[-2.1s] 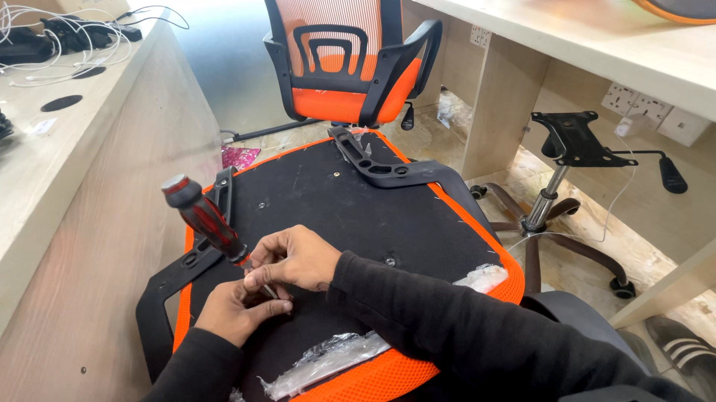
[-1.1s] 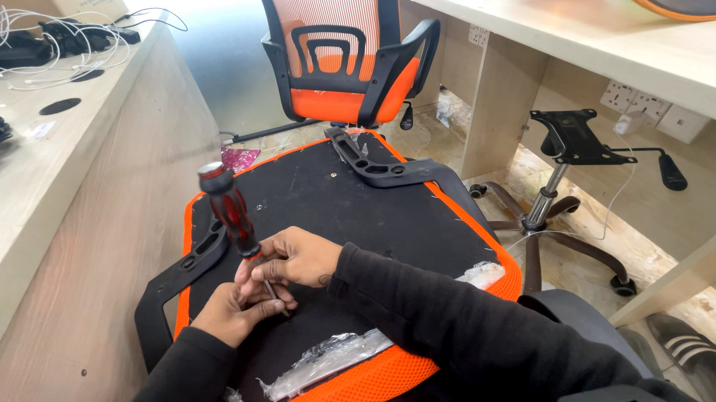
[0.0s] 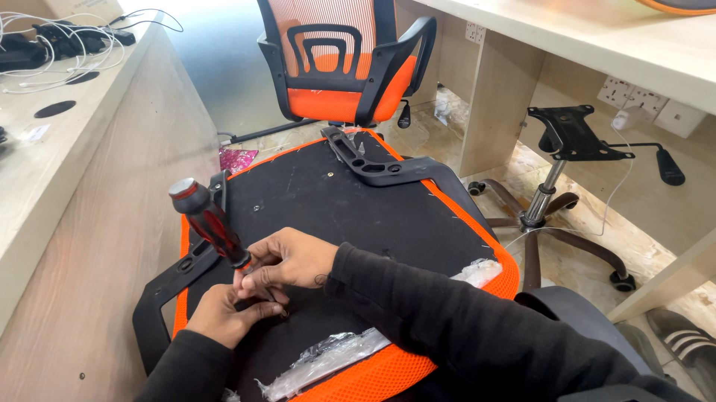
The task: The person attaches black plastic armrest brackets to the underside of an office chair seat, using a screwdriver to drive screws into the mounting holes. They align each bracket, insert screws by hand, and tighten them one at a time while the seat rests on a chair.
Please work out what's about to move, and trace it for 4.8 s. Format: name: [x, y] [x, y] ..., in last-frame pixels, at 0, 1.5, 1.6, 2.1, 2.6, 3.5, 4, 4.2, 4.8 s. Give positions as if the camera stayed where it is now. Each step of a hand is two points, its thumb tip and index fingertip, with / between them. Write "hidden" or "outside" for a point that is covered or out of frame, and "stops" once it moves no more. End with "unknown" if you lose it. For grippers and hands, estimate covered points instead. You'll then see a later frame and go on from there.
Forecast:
right hand: [249, 284]/[242, 283] [251, 280]/[240, 279] [251, 280]/[244, 279] [248, 285]/[245, 283] [251, 287]/[250, 281] [251, 283]/[246, 282] [254, 291]/[260, 284] [250, 287]/[247, 283] [250, 288]/[243, 284]

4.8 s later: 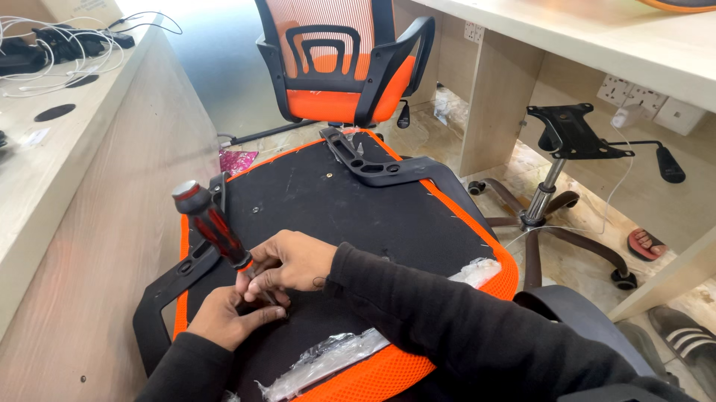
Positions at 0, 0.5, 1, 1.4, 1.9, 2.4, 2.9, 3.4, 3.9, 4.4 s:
red and black screwdriver: [228, 245] [232, 246] [223, 251] [230, 246] [229, 244] [234, 246] [227, 245] [242, 239] [224, 249] [230, 251]
right hand: [250, 289]/[242, 285] [256, 292]/[265, 281] [247, 288]/[242, 278] [252, 291]/[257, 280] [251, 288]/[244, 288] [255, 293]/[271, 279] [247, 292]/[239, 286] [259, 288]/[261, 278] [248, 292]/[243, 286] [254, 294]/[263, 279]

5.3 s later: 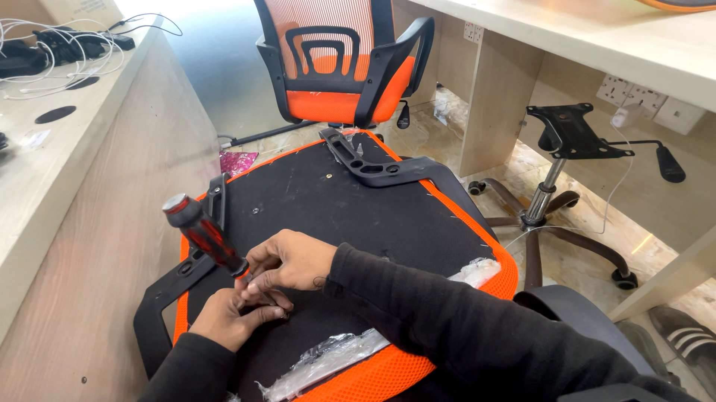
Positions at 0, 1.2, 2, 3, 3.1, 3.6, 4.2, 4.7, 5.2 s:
red and black screwdriver: [224, 254] [231, 256] [230, 256] [239, 250] [240, 245] [238, 253] [236, 251] [240, 257] [249, 246]
right hand: [248, 291]/[240, 275] [256, 298]/[263, 283] [255, 295]/[249, 291] [259, 294]/[272, 282] [255, 289]/[249, 288] [259, 295]/[258, 288] [256, 294]/[250, 293] [264, 301]/[275, 284] [258, 294]/[261, 287]

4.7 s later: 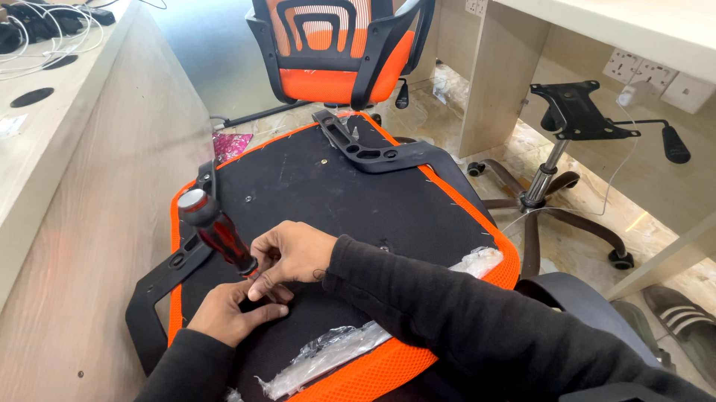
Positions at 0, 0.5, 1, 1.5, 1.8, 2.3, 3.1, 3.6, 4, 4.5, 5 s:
red and black screwdriver: [233, 249] [241, 237] [239, 238] [223, 251] [227, 241] [229, 238] [259, 136] [215, 120] [243, 108] [220, 111] [217, 113]
left hand: [281, 311]/[281, 302] [278, 309]/[282, 302] [281, 306]/[281, 302] [280, 310]/[284, 304] [284, 311]/[286, 301] [282, 312]/[281, 299] [246, 211]/[218, 189] [257, 194]/[242, 173] [252, 188]/[245, 170] [242, 180]/[233, 168] [245, 172]/[241, 160]
right hand: [260, 294]/[271, 275] [252, 287]/[256, 279] [248, 290]/[249, 279] [240, 277]/[233, 256] [238, 277]/[244, 245] [245, 274]/[235, 258] [258, 164]/[256, 167] [232, 164]/[223, 155] [240, 143]/[234, 143] [236, 149]/[230, 149] [238, 152]/[234, 151]

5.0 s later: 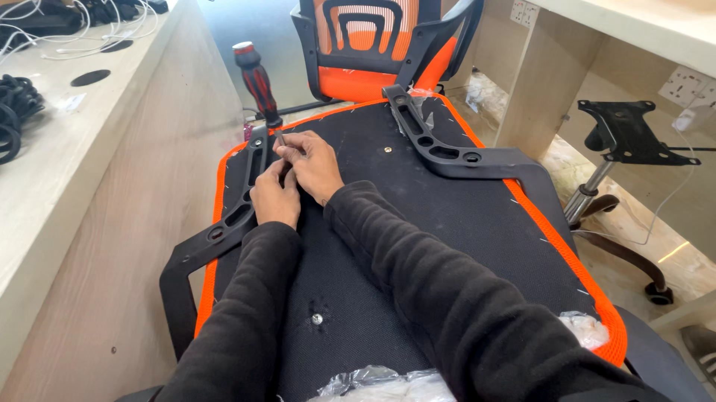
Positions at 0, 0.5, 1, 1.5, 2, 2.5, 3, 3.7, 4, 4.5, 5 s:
red and black screwdriver: [267, 108] [261, 114] [266, 113] [271, 113] [270, 113] [258, 120] [261, 119] [257, 120] [269, 114] [269, 113] [281, 113]
right hand: [283, 148]/[279, 147] [262, 125]/[259, 118] [264, 130]/[273, 118] [276, 152]/[278, 150] [283, 148]/[280, 145] [278, 159]/[281, 153] [274, 158]/[279, 150] [277, 158]/[277, 154] [276, 152]/[277, 149] [280, 149]/[274, 149] [286, 152]/[281, 155]

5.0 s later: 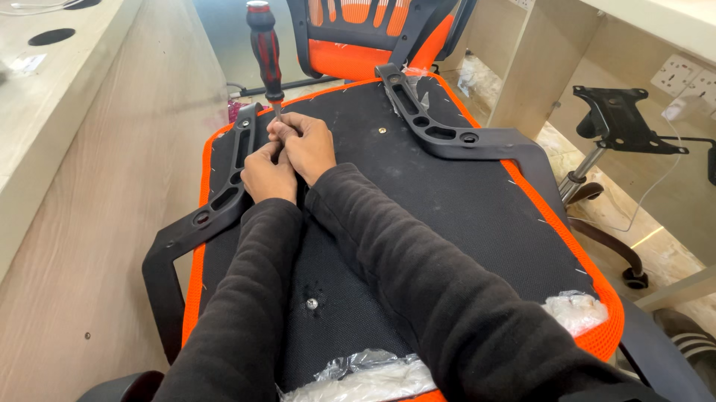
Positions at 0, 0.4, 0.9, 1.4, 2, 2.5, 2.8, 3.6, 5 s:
red and black screwdriver: [272, 83] [247, 93] [254, 91] [252, 91] [244, 94] [260, 89] [250, 93] [253, 87] [264, 78]
left hand: [287, 142]/[282, 141] [281, 148]/[281, 145] [281, 151]/[282, 144] [283, 153]/[281, 144] [282, 156]/[280, 147] [281, 158]/[278, 143] [279, 159]/[274, 144] [277, 148]/[280, 147] [283, 150]/[277, 142]
right hand: [277, 126]/[271, 130] [269, 136]/[272, 132] [271, 136]/[276, 132] [265, 134]/[266, 130] [262, 136]/[265, 132] [269, 129]/[263, 132] [268, 136]/[270, 131] [267, 132]/[266, 129] [269, 121]/[269, 119]

